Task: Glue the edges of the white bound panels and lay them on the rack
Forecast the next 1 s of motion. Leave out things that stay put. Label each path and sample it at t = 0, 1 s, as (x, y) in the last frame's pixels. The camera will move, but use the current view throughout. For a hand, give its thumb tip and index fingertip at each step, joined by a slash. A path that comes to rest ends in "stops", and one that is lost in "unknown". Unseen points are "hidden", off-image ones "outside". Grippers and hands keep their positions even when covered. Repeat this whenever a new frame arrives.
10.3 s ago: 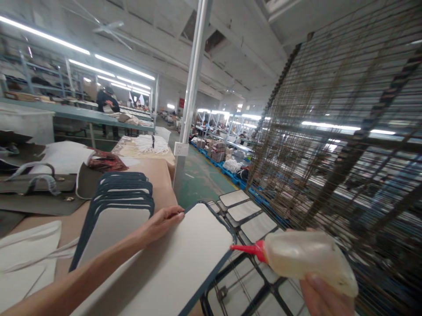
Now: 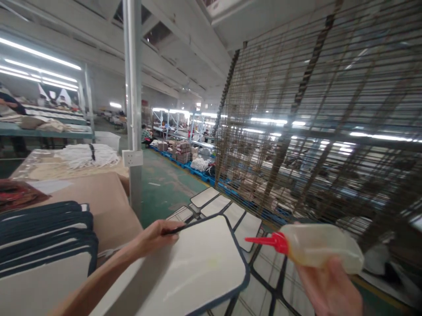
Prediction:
white panel with dark binding: (178, 274) (168, 304)
left hand: (181, 237)/(191, 230) (179, 254)/(192, 250)
right hand: (334, 253)/(317, 236) (330, 259)/(302, 223)

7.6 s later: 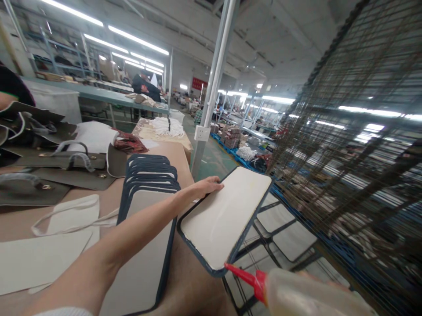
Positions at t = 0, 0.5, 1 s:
white panel with dark binding: (226, 215) (225, 206) (227, 221)

